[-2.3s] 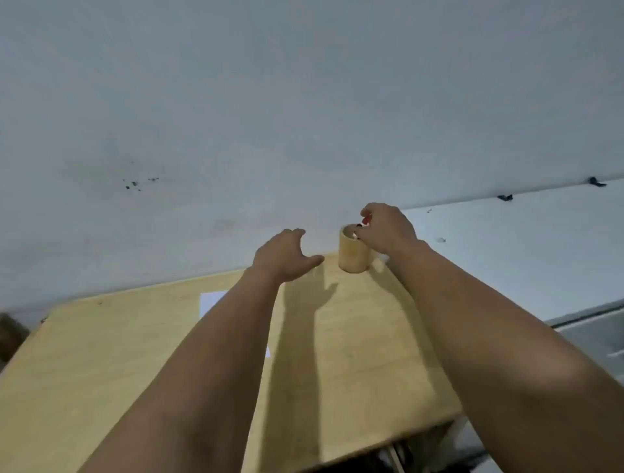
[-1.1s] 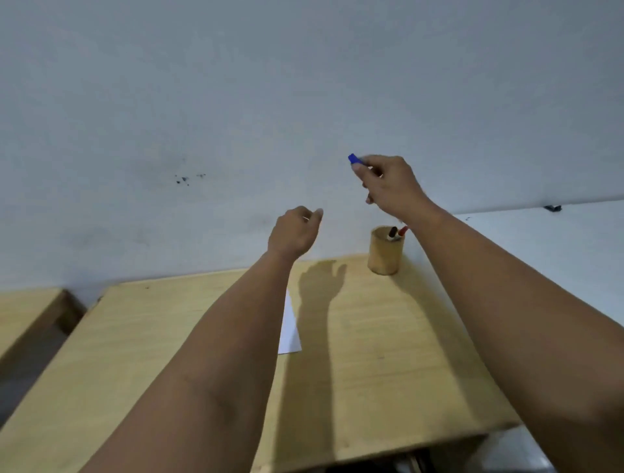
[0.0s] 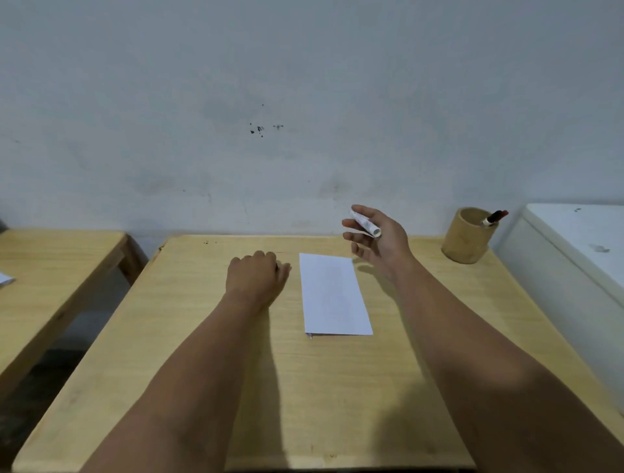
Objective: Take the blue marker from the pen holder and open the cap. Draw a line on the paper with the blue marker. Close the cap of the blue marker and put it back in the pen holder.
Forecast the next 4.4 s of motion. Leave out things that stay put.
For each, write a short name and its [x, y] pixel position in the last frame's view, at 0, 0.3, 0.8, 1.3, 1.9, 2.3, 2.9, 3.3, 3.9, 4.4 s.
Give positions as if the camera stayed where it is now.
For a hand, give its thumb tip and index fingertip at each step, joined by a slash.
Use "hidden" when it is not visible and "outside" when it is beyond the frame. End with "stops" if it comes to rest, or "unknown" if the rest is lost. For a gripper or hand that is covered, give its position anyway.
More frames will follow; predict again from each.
blue marker: [366, 223] [389, 223] [357, 241] [332, 254] [328, 254] [334, 252] [344, 233] [340, 249] [365, 251] [502, 176]
blue marker cap: hidden hidden [275, 268] [275, 268] [275, 268] [275, 268] [282, 246] [302, 230] [356, 242] [521, 148]
left hand: [284, 264]/[268, 270] [300, 270]/[297, 252] [321, 321]/[317, 293] [320, 328]/[306, 285] [318, 331]/[298, 286] [304, 298]/[291, 276] [283, 244]/[284, 245] [298, 219]/[305, 227] [353, 230]/[362, 240] [462, 206]/[442, 182]
right hand: [360, 218]/[351, 211] [362, 216]/[361, 215] [337, 236]/[329, 243] [314, 253]/[314, 262] [311, 254]/[310, 265] [312, 249]/[316, 261] [337, 241]/[325, 225] [341, 255]/[336, 248] [369, 258]/[364, 246] [504, 164]/[504, 163]

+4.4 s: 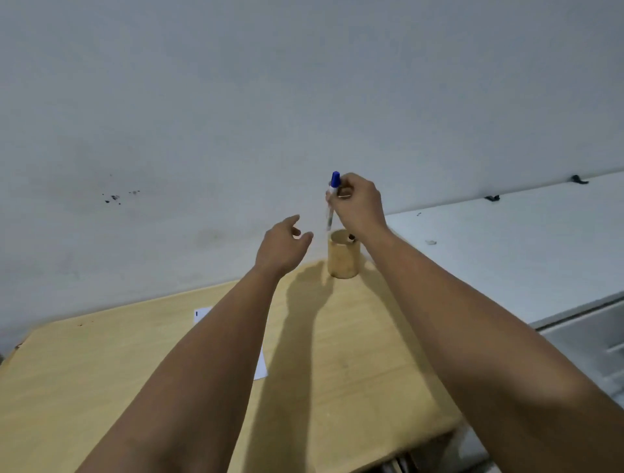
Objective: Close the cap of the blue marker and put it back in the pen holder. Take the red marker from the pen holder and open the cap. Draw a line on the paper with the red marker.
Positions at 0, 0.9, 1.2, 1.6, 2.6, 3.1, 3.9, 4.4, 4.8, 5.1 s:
blue marker: [331, 203] [350, 236] stops
blue marker cap: [335, 179] [355, 228] stops
red marker: [356, 233] [357, 231] [358, 214] [309, 213] [217, 265] [234, 270] [215, 304] [208, 308] [210, 304] [208, 292]
red marker cap: [359, 229] [360, 228] [363, 195] [297, 204] hidden hidden [143, 334] [143, 334] [152, 324] [159, 315]
left hand: [311, 233]/[296, 215] [354, 260]/[336, 241] [348, 264]/[328, 239] [270, 212]/[270, 244] [145, 313]/[136, 335] [174, 330]/[168, 313] [200, 382]/[190, 336] [201, 385]/[188, 337] [168, 343]/[153, 317] [150, 331]/[152, 327]
right hand: [331, 193]/[332, 192] [359, 238]/[350, 232] [358, 203]/[363, 202] [308, 217]/[303, 213] [224, 268]/[220, 266] [227, 253]/[220, 271] [202, 306]/[207, 317] [195, 309]/[201, 319] [192, 302]/[208, 317] [195, 297]/[202, 296]

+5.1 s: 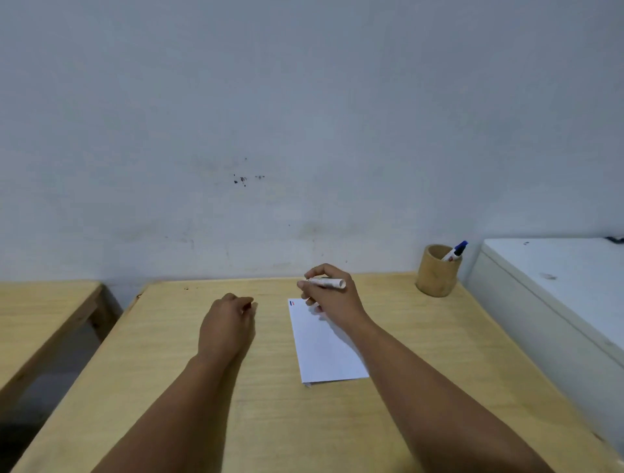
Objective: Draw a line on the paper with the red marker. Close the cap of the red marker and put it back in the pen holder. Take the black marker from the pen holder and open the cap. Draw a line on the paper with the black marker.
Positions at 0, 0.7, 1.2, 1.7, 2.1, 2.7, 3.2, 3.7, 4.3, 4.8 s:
red marker: [325, 283] [346, 288] [413, 279] [461, 224] [456, 255] stops
red marker cap: [280, 294] [324, 272] [406, 266] [468, 203] [464, 248] stops
black marker: [454, 256] [454, 256] [454, 256] [454, 256] [460, 249] [469, 228] [365, 266] [330, 266] [331, 268] [323, 292]
black marker cap: [459, 251] [459, 251] [459, 251] [459, 251] [462, 247] [482, 207] [348, 252] hidden hidden [256, 317]
left hand: [251, 308]/[250, 304] [310, 261]/[321, 264] [386, 259]/[393, 256] [443, 270]/[415, 236] [449, 276]/[434, 250] [438, 268]/[417, 245] [347, 215]/[341, 260] [251, 275]/[233, 299] [286, 314]/[268, 302] [307, 363]/[293, 328]
right hand: [302, 284]/[308, 284] [343, 291]/[337, 280] [405, 285]/[398, 275] [453, 218]/[455, 214] [443, 241]/[451, 231] [472, 213]/[472, 218] [354, 265]/[350, 267] [331, 265]/[321, 259] [319, 261]/[312, 267] [299, 287]/[303, 300]

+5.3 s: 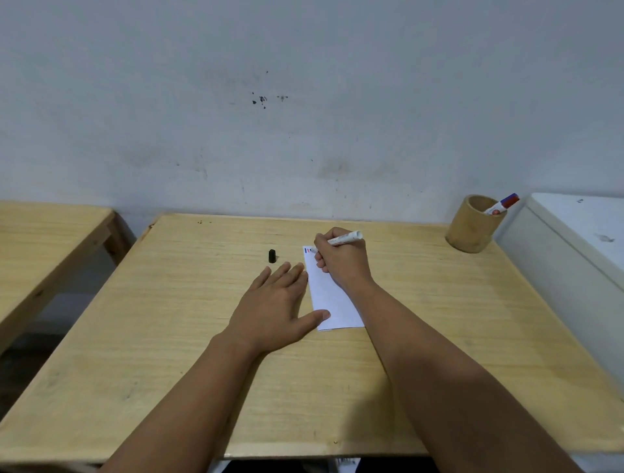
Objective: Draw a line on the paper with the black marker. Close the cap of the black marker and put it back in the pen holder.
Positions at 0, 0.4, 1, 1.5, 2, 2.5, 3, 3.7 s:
black marker: [341, 240] [338, 241] [343, 236] [347, 232] [383, 205] [406, 207] [457, 207] [492, 193]
black marker cap: [272, 256] [272, 256] [272, 256] [288, 223] [355, 177] [396, 190] [456, 192] [502, 187]
left hand: [325, 309]/[307, 265] [325, 309]/[306, 265] [280, 259]/[274, 241] [287, 215]/[294, 219] [345, 163]/[349, 167] [385, 176]/[392, 183] [451, 206]/[446, 180] [490, 230]/[459, 189]
right hand: [320, 238]/[321, 252] [317, 239]/[317, 250] [312, 226]/[321, 240] [364, 230]/[342, 208] [382, 206]/[376, 194] [400, 207]/[396, 198] [455, 207]/[447, 203] [484, 195]/[487, 180]

